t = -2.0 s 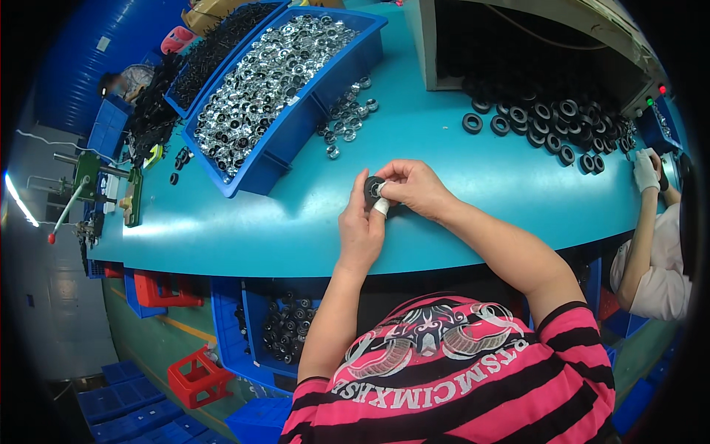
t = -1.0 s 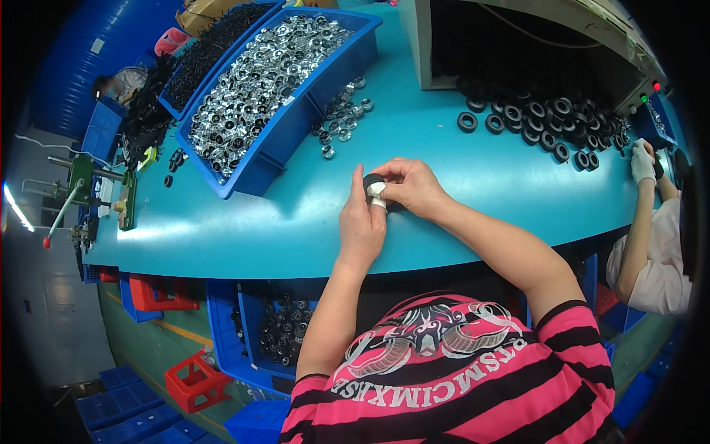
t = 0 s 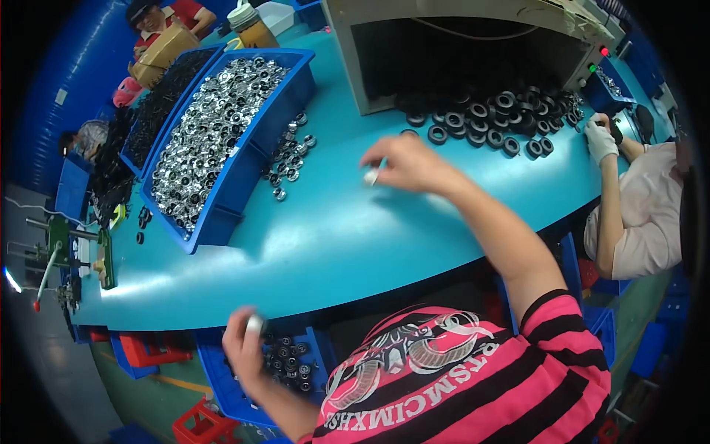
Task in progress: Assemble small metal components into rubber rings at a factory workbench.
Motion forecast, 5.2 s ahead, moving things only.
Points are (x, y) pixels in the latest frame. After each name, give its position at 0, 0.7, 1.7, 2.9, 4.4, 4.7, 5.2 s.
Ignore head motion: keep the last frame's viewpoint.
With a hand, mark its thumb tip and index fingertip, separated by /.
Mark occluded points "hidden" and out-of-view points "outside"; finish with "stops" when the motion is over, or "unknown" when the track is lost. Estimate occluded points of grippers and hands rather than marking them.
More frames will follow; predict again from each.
black rubber ring: (409, 135) (328, 239) (308, 246) (313, 227) (316, 226) stops
shiny metal hub: (280, 194) (280, 194) (325, 208) (318, 226) (315, 229) (315, 225) (319, 225)
left hand: (257, 324)/(251, 311) (313, 250)/(312, 221) (281, 257)/(298, 245) (321, 229)/(312, 210) (295, 225)/(312, 212) (294, 224)/(314, 207) (307, 226)/(312, 207)
right hand: (370, 177)/(366, 164) (337, 242)/(308, 222) (329, 217)/(317, 205) (333, 231)/(314, 214) (327, 233)/(322, 223) (326, 229)/(318, 212) (328, 226)/(321, 215)

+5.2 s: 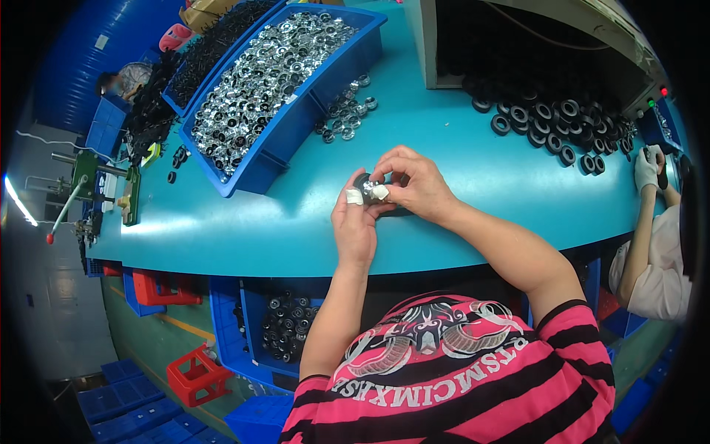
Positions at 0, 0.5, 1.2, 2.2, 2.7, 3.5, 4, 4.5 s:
black rubber ring: (365, 188) (361, 190) (361, 184) (374, 177) (381, 182) (371, 184) (373, 185) (379, 180)
left hand: (358, 188)/(364, 170) (366, 188)/(362, 174) (364, 179)/(363, 168) (372, 182)/(372, 162) (379, 187)/(380, 167) (358, 178)/(368, 176) (358, 175)/(367, 176) (393, 192)/(375, 162)
right hand: (379, 192)/(373, 180) (380, 194)/(370, 183) (379, 192)/(369, 176) (387, 181)/(379, 170) (389, 180)/(382, 171) (379, 194)/(378, 183) (377, 194)/(376, 184) (384, 170)/(377, 173)

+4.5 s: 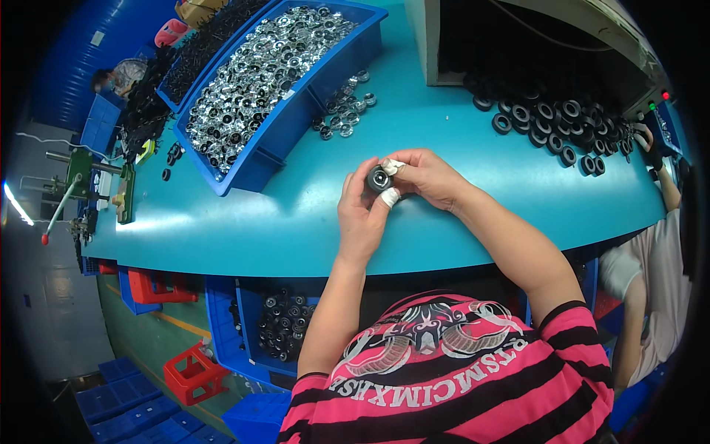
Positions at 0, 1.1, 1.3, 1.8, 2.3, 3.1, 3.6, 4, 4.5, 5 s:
black rubber ring: (378, 179) (376, 179) (376, 178) (377, 179) (274, 280) hidden hidden hidden hidden hidden
shiny metal hub: (379, 179) (376, 179) (377, 178) (378, 179) (275, 279) hidden hidden hidden hidden hidden
handful of black rubber rings: hidden hidden hidden hidden hidden hidden hidden hidden (480, 78) (441, 153)
black rubber ring: hidden hidden hidden hidden hidden hidden hidden hidden (423, 137) (373, 92)
left hand: (393, 191)/(374, 160) (392, 191)/(371, 163) (392, 190)/(371, 164) (391, 191)/(371, 166) (308, 228)/(287, 212) (323, 236)/(319, 226) (324, 235)/(324, 226) (323, 233)/(323, 224) (338, 233)/(331, 216) (414, 171)/(413, 144)
right hand: (384, 169)/(376, 171) (388, 167)/(376, 167) (389, 173)/(377, 168) (394, 173)/(379, 168) (448, 116)/(441, 108) outside (447, 2)/outside (445, 22)/(444, 6) (467, 85)/(461, 68) (439, 170)/(437, 143)

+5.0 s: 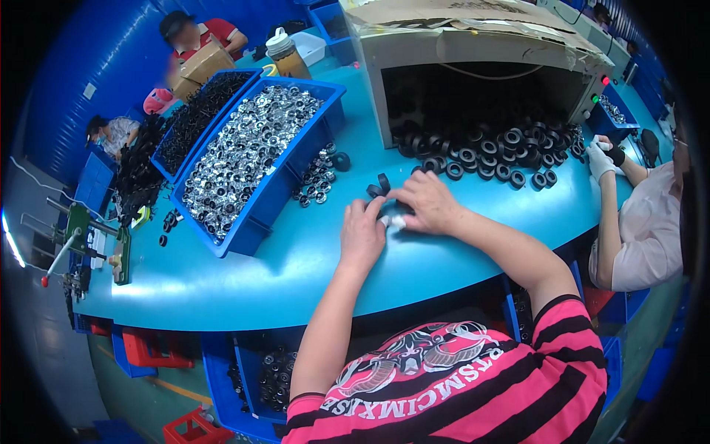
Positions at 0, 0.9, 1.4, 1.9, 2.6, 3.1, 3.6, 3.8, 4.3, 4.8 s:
handful of black rubber rings: (397, 204) (387, 189) (387, 189) hidden hidden hidden hidden hidden hidden hidden
black rubber ring: (341, 162) (352, 149) hidden hidden hidden hidden hidden hidden hidden hidden
shiny metal hub: hidden hidden hidden hidden (355, 198) (343, 216) (341, 222) stops
left hand: (382, 224)/(377, 201) (355, 226)/(343, 226) (364, 228)/(338, 209) (364, 230)/(344, 208) (310, 221)/(334, 207) (316, 218)/(337, 206) (321, 219)/(343, 208) (325, 219)/(343, 208) (335, 223)/(338, 215) (339, 221)/(340, 214)
right hand: (402, 219)/(397, 197) (359, 166)/(355, 147) (346, 157)/(337, 147) (346, 178)/(341, 169) (359, 206)/(350, 193) (349, 226)/(340, 208) (351, 227)/(341, 212) (351, 228)/(342, 214) (348, 231)/(346, 219) (349, 224)/(345, 217)

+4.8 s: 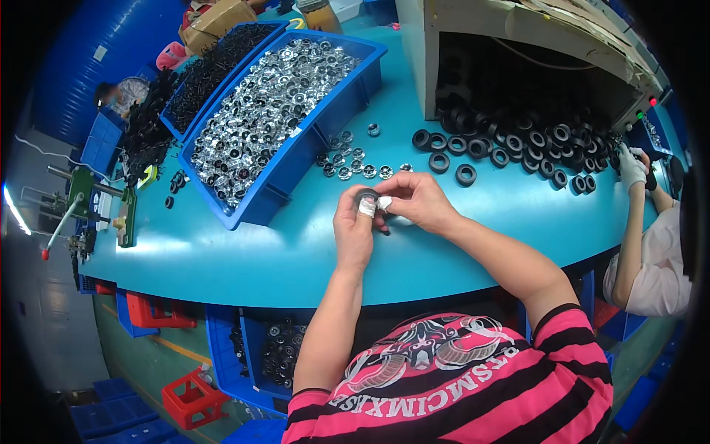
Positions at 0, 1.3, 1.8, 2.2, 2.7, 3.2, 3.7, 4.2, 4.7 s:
black rubber ring: (366, 200) (376, 197) (383, 196) (381, 194) (373, 204) hidden hidden hidden hidden
shiny metal hub: (369, 202) (378, 198) (385, 197) (382, 195) (374, 203) hidden hidden hidden hidden
black rubber ring: (422, 139) (422, 139) (422, 139) (422, 139) (422, 139) (424, 140) (397, 195) (375, 223) (374, 224)
shiny metal hub: (406, 169) (406, 169) (406, 169) (406, 169) (406, 169) (406, 169) (406, 169) (408, 171) (405, 185)
left hand: (369, 199)/(369, 189) (382, 204)/(374, 180) (391, 209)/(376, 178) (388, 206)/(376, 178) (384, 219)/(364, 196) (270, 352)/(256, 338) (389, 225)/(380, 197) (388, 236)/(367, 197) (390, 236)/(369, 206)
right hand: (380, 202)/(376, 193) (387, 197)/(380, 195) (388, 199)/(384, 193) (391, 192)/(381, 187) (411, 161)/(403, 156) (428, 149)/(422, 131) (408, 216)/(377, 164) (416, 183)/(406, 164) (407, 198)/(402, 179)

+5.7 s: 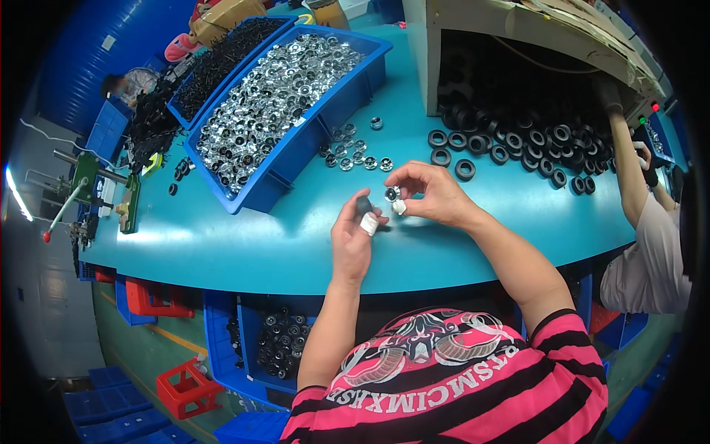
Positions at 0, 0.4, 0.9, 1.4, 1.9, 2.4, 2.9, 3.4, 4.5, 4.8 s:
shiny metal hub: (393, 194) (381, 206) (371, 215) (368, 218) (370, 212) (371, 205) (367, 204) (366, 205) hidden hidden
left hand: (377, 216)/(366, 192) (372, 216)/(375, 189) (372, 214)/(370, 196) (372, 212)/(365, 198) (371, 208)/(369, 198) (374, 205)/(370, 188) (363, 206)/(364, 190) (353, 208)/(359, 191) (268, 139)/(237, 129) (261, 110)/(240, 111)
right hand: (400, 209)/(388, 188) (390, 218)/(381, 200) (381, 227)/(369, 200) (378, 231)/(367, 210) (381, 224)/(370, 206) (384, 210)/(378, 198) (382, 210)/(373, 200) (386, 204)/(376, 199) (293, 129)/(279, 81) (278, 127)/(270, 73)

